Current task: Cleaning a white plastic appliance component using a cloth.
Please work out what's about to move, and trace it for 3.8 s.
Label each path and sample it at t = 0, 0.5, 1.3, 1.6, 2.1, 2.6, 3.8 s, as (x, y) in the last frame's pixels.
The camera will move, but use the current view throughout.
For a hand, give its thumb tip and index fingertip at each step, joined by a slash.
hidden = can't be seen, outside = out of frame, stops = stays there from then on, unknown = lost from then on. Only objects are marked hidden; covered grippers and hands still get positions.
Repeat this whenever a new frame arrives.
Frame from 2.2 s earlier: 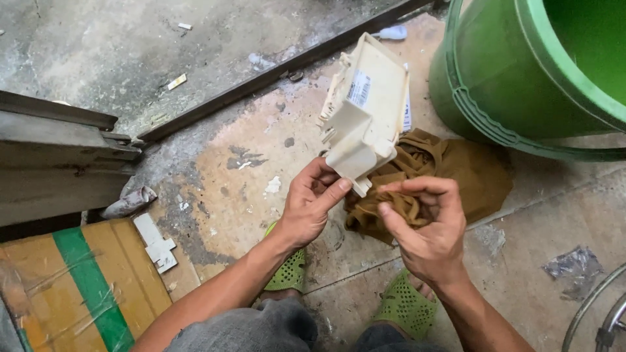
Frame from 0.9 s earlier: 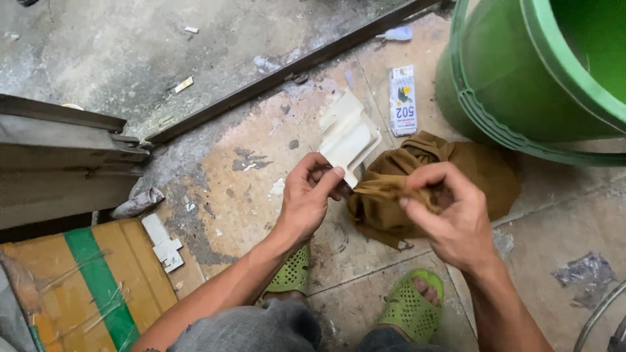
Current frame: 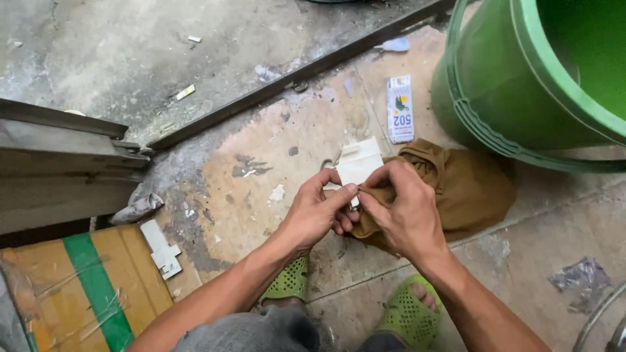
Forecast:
white plastic appliance component: (359, 164) (359, 173) (366, 177) (366, 185) (364, 188) (355, 188) (373, 185)
brown cloth: (440, 191) (442, 192) (450, 194) (445, 197) (453, 199) (449, 193) (457, 197)
left hand: (353, 187)/(346, 189) (353, 195)/(345, 194) (359, 203)/(356, 200) (353, 208)/(353, 202) (355, 195)/(354, 195) (345, 191)/(353, 192) (354, 194)/(366, 199)
right hand: (359, 195)/(372, 181) (380, 187)/(386, 179) (363, 207)/(384, 173) (426, 182)/(427, 175) (390, 195)/(398, 196) (368, 210)/(382, 198) (396, 192)/(406, 187)

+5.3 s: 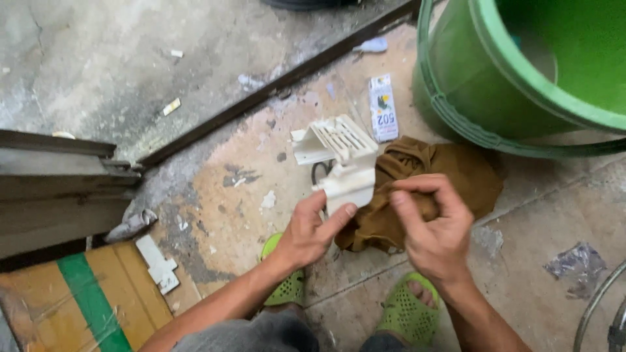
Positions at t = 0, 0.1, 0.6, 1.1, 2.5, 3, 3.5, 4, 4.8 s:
white plastic appliance component: (340, 156) (345, 150) (340, 147) (337, 153) (344, 153) (343, 153) (348, 163) (346, 168) (336, 134)
brown cloth: (425, 186) (434, 183) (440, 186) (442, 185) (438, 184) (439, 182) (421, 187) (417, 188) (418, 194)
left hand: (361, 206)/(358, 211) (369, 212)/(358, 223) (367, 213)/(357, 225) (362, 218)/(352, 230) (364, 218)/(350, 231) (367, 219)/(349, 235) (333, 189)/(345, 188) (321, 200)/(332, 189) (310, 196)/(324, 176)
right hand: (388, 193)/(392, 186) (375, 188)/(381, 183) (361, 191)/(373, 190) (353, 210)/(346, 194) (363, 214)/(356, 197) (366, 211)/(357, 197) (434, 192)/(435, 187) (427, 194)/(429, 187) (416, 222)/(439, 224)

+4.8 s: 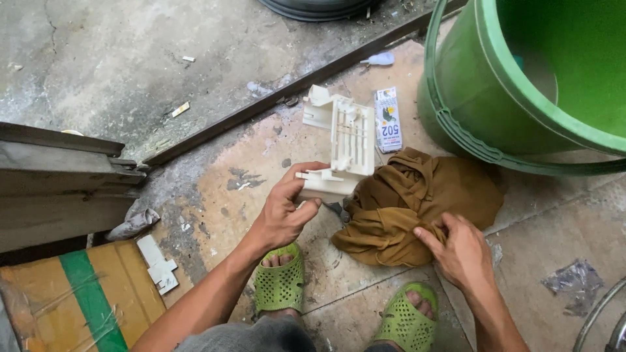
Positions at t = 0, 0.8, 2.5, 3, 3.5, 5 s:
white plastic appliance component: (342, 145) (304, 115) (298, 122) (320, 164) (335, 175) (315, 178)
brown cloth: (419, 205) (513, 154) hidden (402, 155) (424, 174) (407, 187)
left hand: (315, 203)/(329, 185) (293, 158)/(300, 142) (287, 128)/(290, 134) (317, 180)/(314, 172) (324, 184)/(326, 162) (326, 184)/(313, 191)
right hand: (416, 232)/(438, 236) (518, 144)/(490, 134) unknown

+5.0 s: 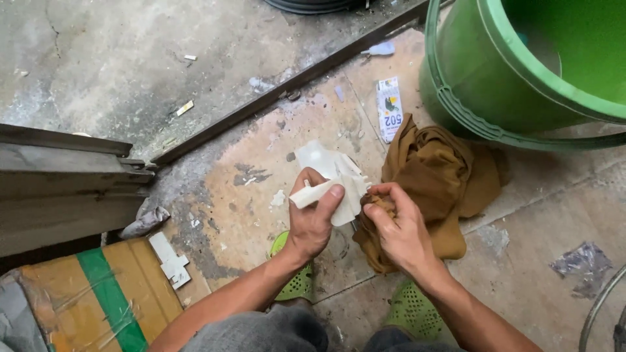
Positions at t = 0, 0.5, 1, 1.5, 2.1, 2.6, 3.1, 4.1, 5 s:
brown cloth: (428, 186) (432, 184) (433, 184) (433, 180) (431, 185) (434, 171) (442, 176) (439, 176) (446, 176)
left hand: (343, 187)/(329, 195) (356, 197)/(337, 203) (360, 197)/(340, 202) (321, 172)/(316, 183) (318, 174)/(322, 178) (341, 192)/(334, 195) (338, 188)/(332, 196) (331, 184)/(325, 192) (313, 172)/(316, 180)
right hand: (364, 210)/(366, 197) (374, 211)/(374, 202) (379, 203)/(377, 199) (383, 205)/(386, 193) (353, 229)/(357, 217) (360, 197)/(370, 182) (353, 213)/(355, 186) (354, 208)/(345, 178) (366, 209)/(375, 186)

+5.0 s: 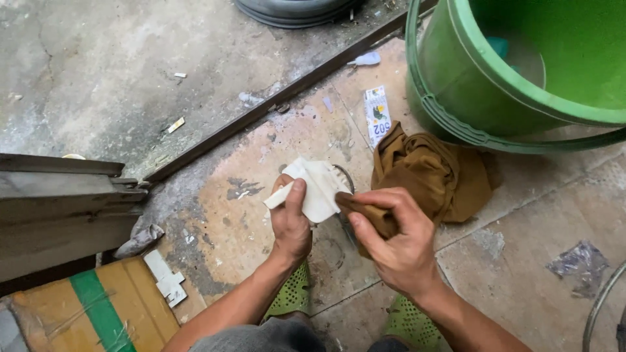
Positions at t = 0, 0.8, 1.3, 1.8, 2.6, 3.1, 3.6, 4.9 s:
white plastic appliance component: (313, 188) (298, 188) (309, 192) (324, 202) (336, 193) (325, 190) (323, 195) (334, 181)
left hand: (298, 184)/(302, 191) (320, 199)/(308, 208) (313, 194)/(310, 202) (328, 195)/(320, 212) (356, 217)/(312, 158) (341, 213)/(308, 173) (342, 208)/(313, 181) (347, 214)/(317, 190)
right hand: (351, 218)/(358, 195) (326, 237)/(333, 193) (332, 232)/(334, 196) (351, 215)/(358, 204) (362, 216)/(368, 210) (354, 226)/(354, 216) (353, 217)/(357, 202) (352, 216)/(357, 207)

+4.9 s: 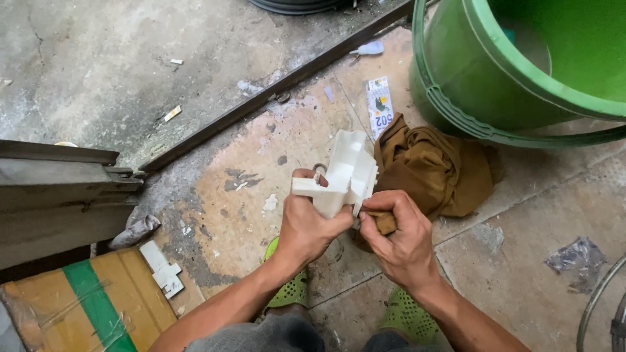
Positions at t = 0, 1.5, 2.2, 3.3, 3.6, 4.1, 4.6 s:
white plastic appliance component: (342, 176) (337, 183) (346, 182) (330, 159) (327, 167) stops
brown cloth: (428, 174) (425, 180) (430, 177) (444, 174) (443, 180) (438, 174) (434, 177)
left hand: (355, 210)/(324, 184) (331, 198)/(307, 179) (315, 169)/(330, 177) (314, 182)/(342, 175) (319, 186)/(341, 171) (319, 178)/(341, 169) (336, 189)/(345, 176)
right hand: (361, 212)/(365, 203) (376, 209)/(382, 199) (382, 206)/(393, 203) (349, 201)/(352, 172) (348, 206)/(344, 174) (344, 209)/(334, 177) (359, 192)/(349, 189)

